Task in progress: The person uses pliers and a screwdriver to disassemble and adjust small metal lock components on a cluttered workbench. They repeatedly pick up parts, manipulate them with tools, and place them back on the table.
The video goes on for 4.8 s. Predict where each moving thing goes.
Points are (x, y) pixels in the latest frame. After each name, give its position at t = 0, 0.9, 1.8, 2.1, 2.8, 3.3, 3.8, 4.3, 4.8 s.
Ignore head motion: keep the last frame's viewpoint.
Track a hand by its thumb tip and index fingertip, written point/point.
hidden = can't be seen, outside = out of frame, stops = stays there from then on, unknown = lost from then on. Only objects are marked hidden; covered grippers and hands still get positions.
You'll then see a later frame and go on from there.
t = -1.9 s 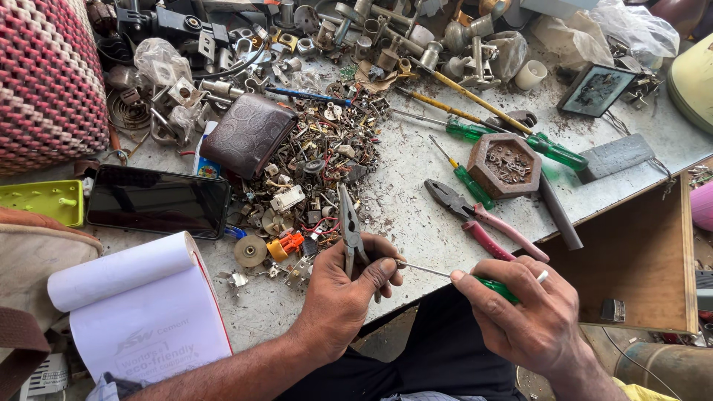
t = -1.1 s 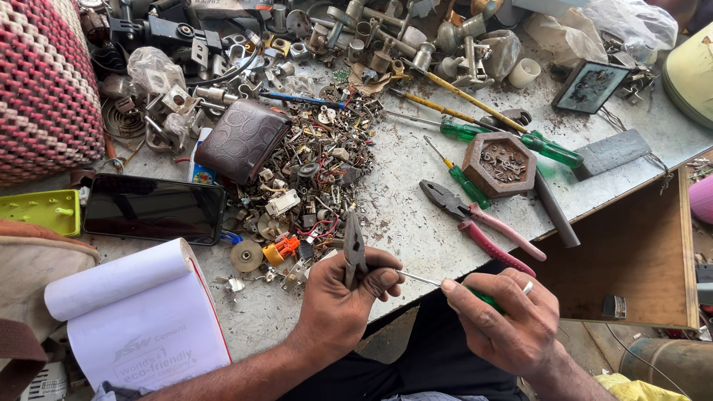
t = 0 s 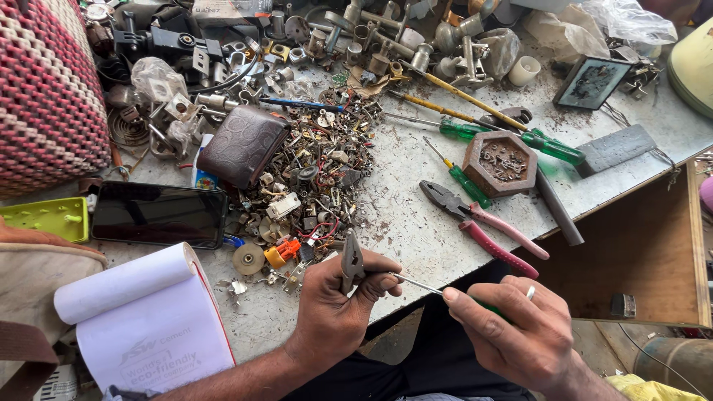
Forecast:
grey long-nose pliers: (353, 264) (360, 265) (370, 286) (377, 293) (364, 289) (374, 302) (381, 323) (351, 248) (354, 245)
small metal lock part: (393, 274) (400, 279) (406, 287) (406, 287) (404, 291) (405, 294) (400, 284) (395, 275) (394, 272)
left hand: (394, 279)/(396, 272) (400, 285)/(405, 275) (397, 285)/(405, 280) (391, 285)/(406, 281) (403, 291)/(404, 288) (392, 292)/(404, 287) (403, 316)/(407, 293) (392, 279)/(401, 272) (392, 278)/(403, 269)
right hand: (454, 304)/(449, 290) (465, 309)/(463, 295) (454, 312)/(457, 289) (460, 311)/(459, 285) (453, 317)/(459, 296) (460, 316)/(457, 293) (473, 317)/(460, 301) (462, 323)/(468, 297) (455, 317)/(460, 291)

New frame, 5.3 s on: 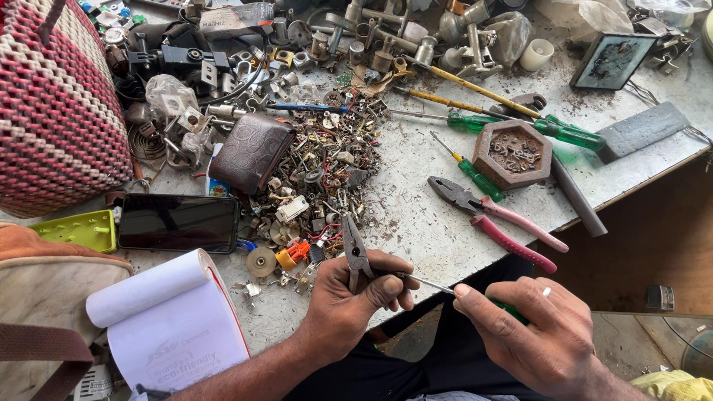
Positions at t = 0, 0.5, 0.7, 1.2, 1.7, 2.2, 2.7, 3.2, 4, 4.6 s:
grey long-nose pliers: (356, 254) (375, 275) (380, 280) (378, 274) (393, 289) (400, 293) (361, 235) (350, 225) (356, 228) (382, 279)
small green-handled screwdriver: (481, 301) (483, 305) (486, 305) (480, 301) (479, 306) (471, 300) (452, 229) (452, 214) stops
small metal lock part: (400, 274) (408, 284) (410, 288) (407, 287) (403, 278) (398, 270) (394, 262) (396, 234) hidden hidden
left hand: (397, 283)/(409, 271) (406, 288)/(411, 280) (409, 290)/(412, 285) (406, 291)/(410, 285) (392, 301)/(395, 300) (399, 295)/(408, 289) (394, 266)/(403, 254) (370, 247)/(386, 231) (374, 251)/(381, 222) (406, 286)/(421, 284)
right hand: (465, 304)/(459, 288) (484, 310)/(464, 295) (474, 310)/(466, 294) (492, 315)/(463, 293) (497, 325)/(459, 302) (482, 329)/(470, 301) (454, 243)/(446, 223) (412, 254)/(401, 237) (427, 238)/(422, 232) (450, 242)/(453, 234)

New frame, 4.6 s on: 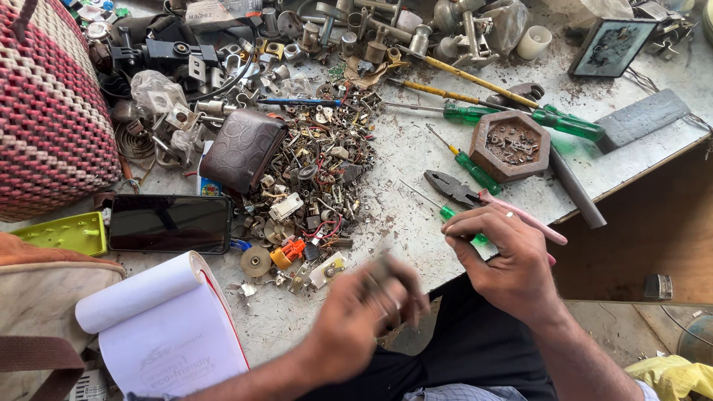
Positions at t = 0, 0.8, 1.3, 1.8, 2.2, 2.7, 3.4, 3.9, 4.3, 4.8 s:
grey long-nose pliers: (379, 278) (413, 332) (385, 289) (335, 272) (435, 368) outside hidden hidden hidden hidden
left hand: (404, 286)/(418, 283) (410, 336)/(410, 329) (402, 304)/(393, 323) (365, 279)/(372, 291) (429, 385)/(423, 366) outside/(431, 399) outside/(422, 400) (447, 399)/(452, 391) (447, 392)/(442, 386) (445, 398)/(441, 390)
right hand: (449, 240)/(451, 232) (698, 111)/outside outside (474, 262)/(459, 256) (488, 257)/(460, 248) (420, 252)/(408, 243) (451, 228)/(450, 218) (407, 212)/(365, 204) (406, 197)/(371, 185) (409, 211)/(397, 203)

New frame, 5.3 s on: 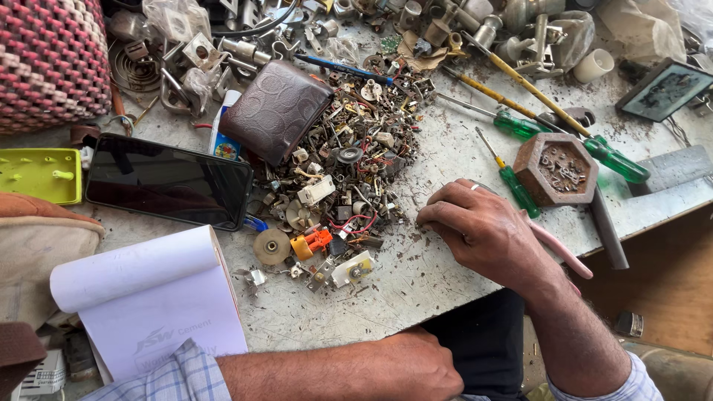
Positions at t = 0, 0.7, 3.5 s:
grey long-nose pliers: hidden (449, 338) (404, 290)
left hand: (431, 400)/(426, 387) (424, 339)/(419, 318) unknown
right hand: (438, 231)/(423, 220) (458, 235)/(455, 216) (456, 243)/(461, 216)

